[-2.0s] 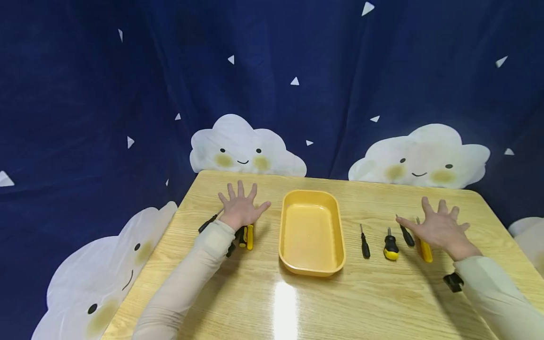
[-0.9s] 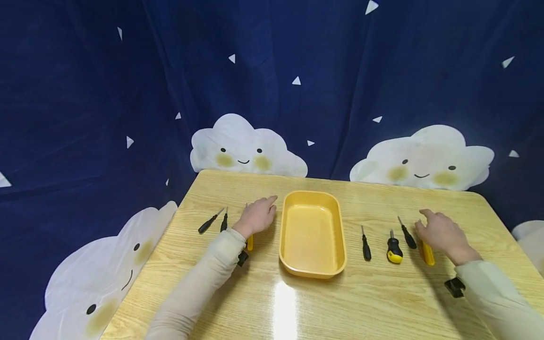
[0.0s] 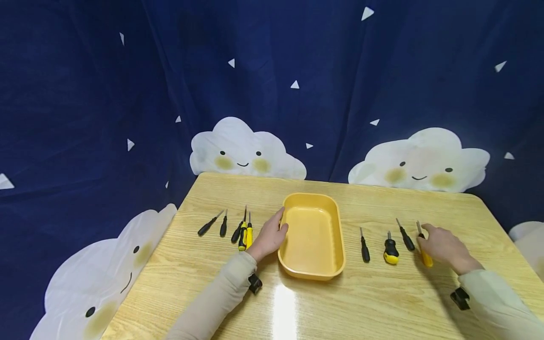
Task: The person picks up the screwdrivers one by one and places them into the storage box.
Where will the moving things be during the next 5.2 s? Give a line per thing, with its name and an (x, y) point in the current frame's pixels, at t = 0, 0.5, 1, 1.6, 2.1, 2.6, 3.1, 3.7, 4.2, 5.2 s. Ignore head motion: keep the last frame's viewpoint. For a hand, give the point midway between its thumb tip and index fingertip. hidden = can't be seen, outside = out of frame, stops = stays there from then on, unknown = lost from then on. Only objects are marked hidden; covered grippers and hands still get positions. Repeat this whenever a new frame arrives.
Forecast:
long yellow-handled screwdriver: (424, 250) (424, 248) (422, 245) (422, 244) (423, 245) (422, 242) (418, 237) (406, 233) (395, 230) (363, 222)
right hand: (422, 232) (421, 238) (424, 241) (422, 241) (423, 240) (421, 236) (418, 229) (405, 224) (393, 222) (360, 214)

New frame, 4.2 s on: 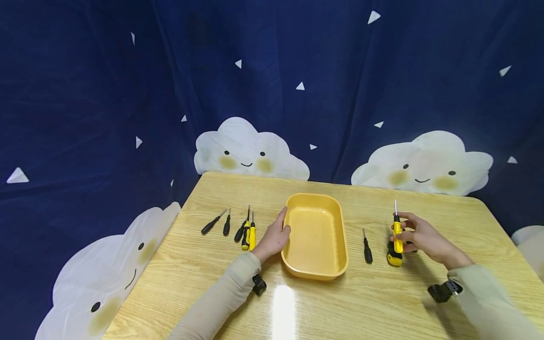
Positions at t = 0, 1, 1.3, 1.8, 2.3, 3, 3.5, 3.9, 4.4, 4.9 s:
long yellow-handled screwdriver: (398, 231) (366, 222) (356, 220) (342, 220) (330, 220) (312, 219) (308, 220) (307, 223) (302, 228) (300, 231)
right hand: (396, 224) (364, 215) (354, 212) (338, 212) (327, 214) (311, 212) (308, 213) (306, 218) (302, 224) (299, 228)

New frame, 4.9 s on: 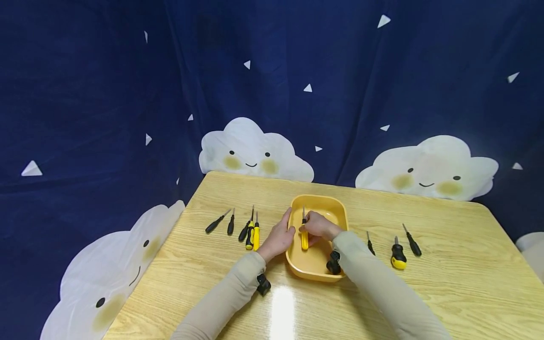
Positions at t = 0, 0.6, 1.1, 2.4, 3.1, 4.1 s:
right hand: (303, 229) (304, 228) (304, 224) (329, 211) (360, 211) (402, 222)

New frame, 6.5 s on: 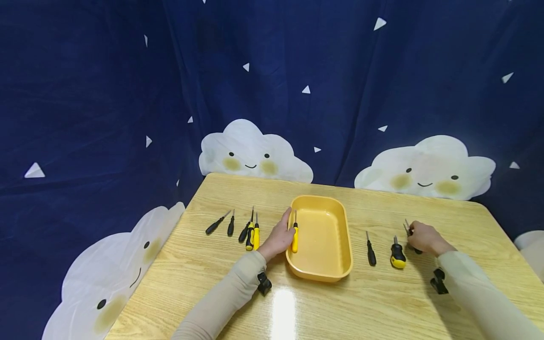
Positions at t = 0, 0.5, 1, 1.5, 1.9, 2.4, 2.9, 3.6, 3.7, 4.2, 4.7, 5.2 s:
slim black-handled screwdriver: (413, 237) (414, 235) (411, 233) (405, 233) (397, 231) (387, 228) (378, 225) (358, 219) (355, 219) (346, 218) (336, 215) (330, 214)

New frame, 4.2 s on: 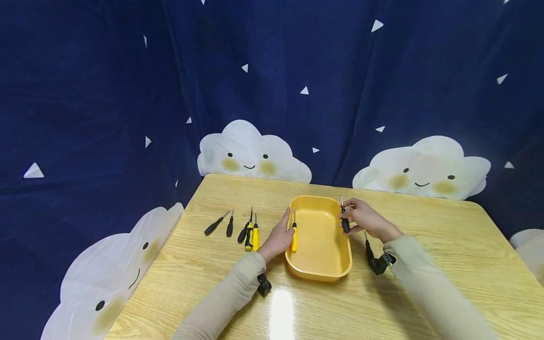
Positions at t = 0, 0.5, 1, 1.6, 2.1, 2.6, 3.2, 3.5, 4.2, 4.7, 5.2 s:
slim black-handled screwdriver: (344, 217) (335, 214) (329, 214) (323, 216) (319, 218) (315, 223) (313, 230) (313, 232) (299, 234) stops
right hand: (342, 210) (335, 208) (329, 207) (323, 209) (319, 212) (316, 216) (312, 225) (312, 227) (311, 230) (308, 224) (317, 214)

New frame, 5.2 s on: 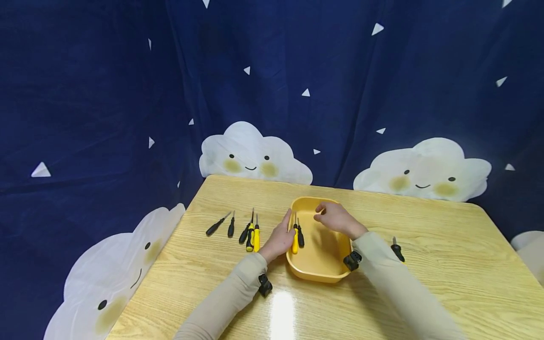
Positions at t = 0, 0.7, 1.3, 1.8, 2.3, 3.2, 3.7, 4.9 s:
stubby black and yellow screwdriver: (397, 251) (397, 251) (397, 251) (397, 251) (397, 251) (398, 257) (401, 259) (387, 246)
right hand: (318, 215) (343, 216) (369, 221) (387, 227) (395, 234) (398, 250) (397, 250) (382, 230)

